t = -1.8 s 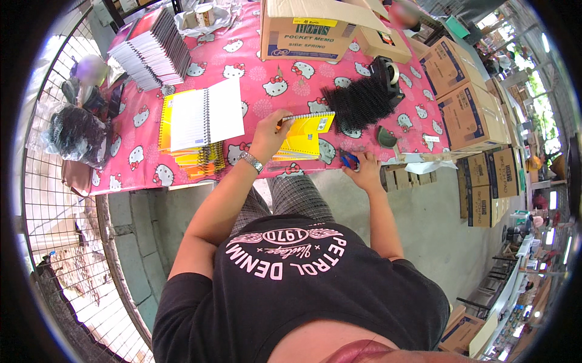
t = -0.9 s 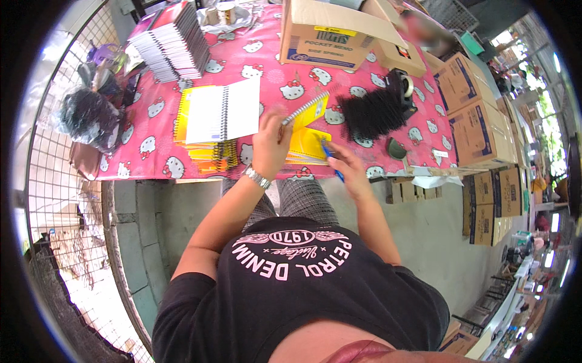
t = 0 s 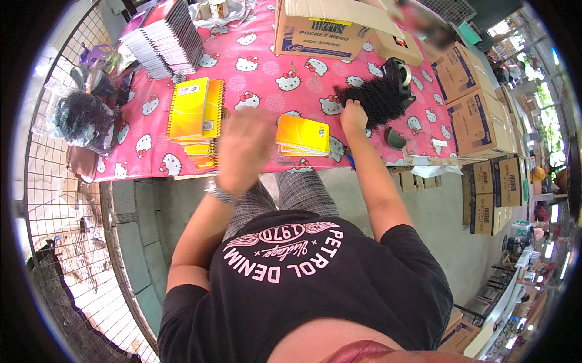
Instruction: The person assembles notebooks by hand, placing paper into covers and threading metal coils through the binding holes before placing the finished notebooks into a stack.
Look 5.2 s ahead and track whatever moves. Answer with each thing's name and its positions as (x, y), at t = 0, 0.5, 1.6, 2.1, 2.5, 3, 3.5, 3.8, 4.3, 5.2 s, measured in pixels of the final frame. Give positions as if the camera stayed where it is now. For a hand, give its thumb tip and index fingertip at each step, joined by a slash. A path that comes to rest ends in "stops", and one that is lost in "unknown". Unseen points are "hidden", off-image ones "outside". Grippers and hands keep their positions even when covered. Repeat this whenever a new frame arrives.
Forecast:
blue-handled pliers: (350, 160) (350, 160) (350, 160) (350, 160) (350, 160) (350, 160) (350, 160) (350, 160) (350, 160) (339, 149)
dark green pad: (395, 139) (395, 139) (395, 139) (369, 119) (338, 133) (344, 127) (322, 116) (374, 112) (397, 142) (397, 142)
yellow spiral notebook: (303, 133) (314, 137) (304, 130) (305, 127) (309, 129) (308, 129) (308, 133) (312, 130) (314, 124) (292, 82)
black metal coil: (346, 103) (340, 108) (334, 137) (333, 140) (331, 138) (320, 130) (313, 124) (318, 120) (318, 111) (299, 80)
left hand: (267, 132)/(269, 118) (304, 139)/(310, 132) (323, 137)/(326, 126) (318, 137)/(315, 124) (318, 144)/(317, 128) (317, 141)/(314, 123) (304, 127)/(304, 113) (305, 120)/(304, 109) (302, 116)/(299, 109) (277, 75)/(279, 64)
right hand: (343, 108)/(351, 106) (348, 123)/(346, 110) (339, 132)/(341, 121) (373, 132)/(368, 120) (347, 140)/(331, 129) (347, 136)/(332, 122) (333, 123)/(318, 112) (364, 119)/(377, 112) (348, 167)/(358, 150) (338, 155)/(345, 138)

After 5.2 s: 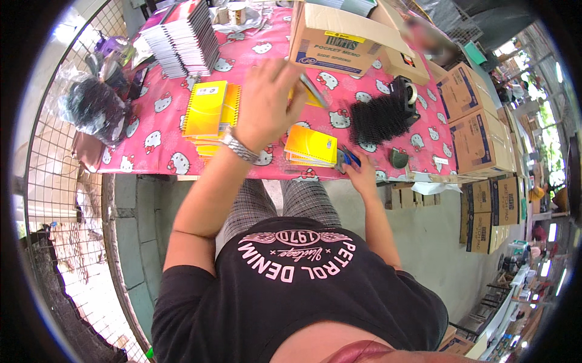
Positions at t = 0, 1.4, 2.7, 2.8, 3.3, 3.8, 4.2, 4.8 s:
blue-handled pliers: (348, 159) (360, 159) stops
yellow spiral notebook: (306, 93) (222, 107) stops
black metal coil: (314, 91) (223, 105) stops
black metal coil: hidden (338, 111) (341, 147) (343, 145) (351, 153) (345, 149) (345, 152) (358, 173)
left hand: (294, 85)/(297, 74) (319, 161)/(325, 150) (329, 146)/(330, 139) (331, 147)/(333, 138) (333, 151)/(336, 142) (335, 148)/(336, 139) (332, 151)/(337, 142) (326, 152)/(322, 141)
right hand: (343, 167)/(350, 150) (339, 116)/(343, 112) (341, 151)/(343, 139) (342, 152)/(347, 137) (374, 139)/(378, 134) (346, 152)/(350, 146) (347, 155)/(344, 146) (379, 162)/(390, 149)

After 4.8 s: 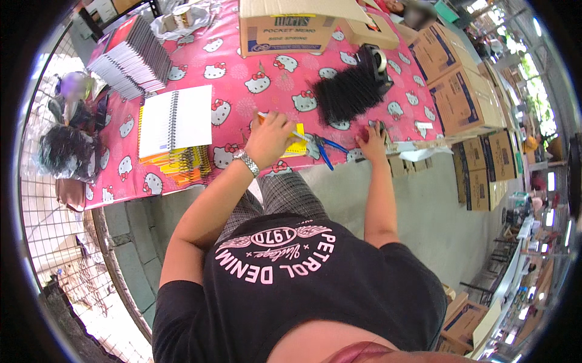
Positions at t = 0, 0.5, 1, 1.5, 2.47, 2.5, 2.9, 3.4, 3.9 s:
blue-handled pliers: (323, 148) (323, 148) (323, 148) (323, 148) (323, 148) (323, 148) (324, 154) (258, 157) (293, 154)
dark green pad: (377, 130) (378, 131) (320, 130) (317, 125) (376, 123) stops
yellow spiral notebook: (283, 130) (309, 135) (289, 130) (288, 135) (292, 127) (291, 126) (290, 125) (291, 124) (246, 102)
black metal coil: (332, 158) (347, 176) (325, 145) (303, 131) (294, 116) (294, 114) (293, 114) (293, 112) (240, 91)
left hand: (295, 141)/(289, 130) (313, 146)/(311, 139) (300, 141)/(295, 127) (287, 131)/(285, 116) (279, 119)/(275, 111) (277, 119)/(273, 112) (277, 120)/(271, 116) (270, 127)/(270, 120) (230, 114)/(226, 115)
right hand: (359, 139)/(369, 124) (369, 134)/(379, 129) (333, 141)/(332, 128) (327, 133)/(323, 125) (367, 136)/(371, 125) (362, 137)/(368, 126) (324, 153)/(337, 137) (285, 156)/(289, 132) (310, 137)/(314, 122)

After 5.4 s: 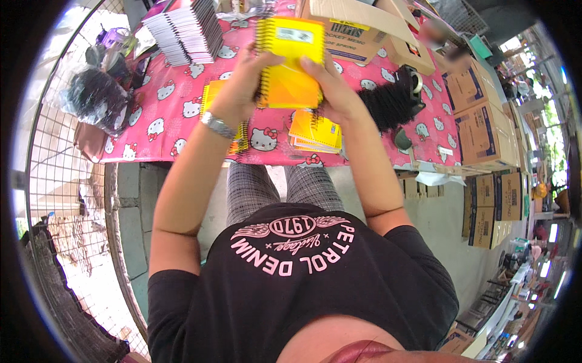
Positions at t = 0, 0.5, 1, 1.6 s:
bunch of yellow spiral notebooks: (290, 63) (340, 118) stops
left hand: (281, 59)/(272, 44) (329, 141)/(323, 96) (328, 145)/(321, 97) (332, 146)/(322, 98)
right hand: (295, 69)/(303, 49) (329, 146)/(363, 104) (330, 151)/(349, 112) (334, 154)/(347, 117)

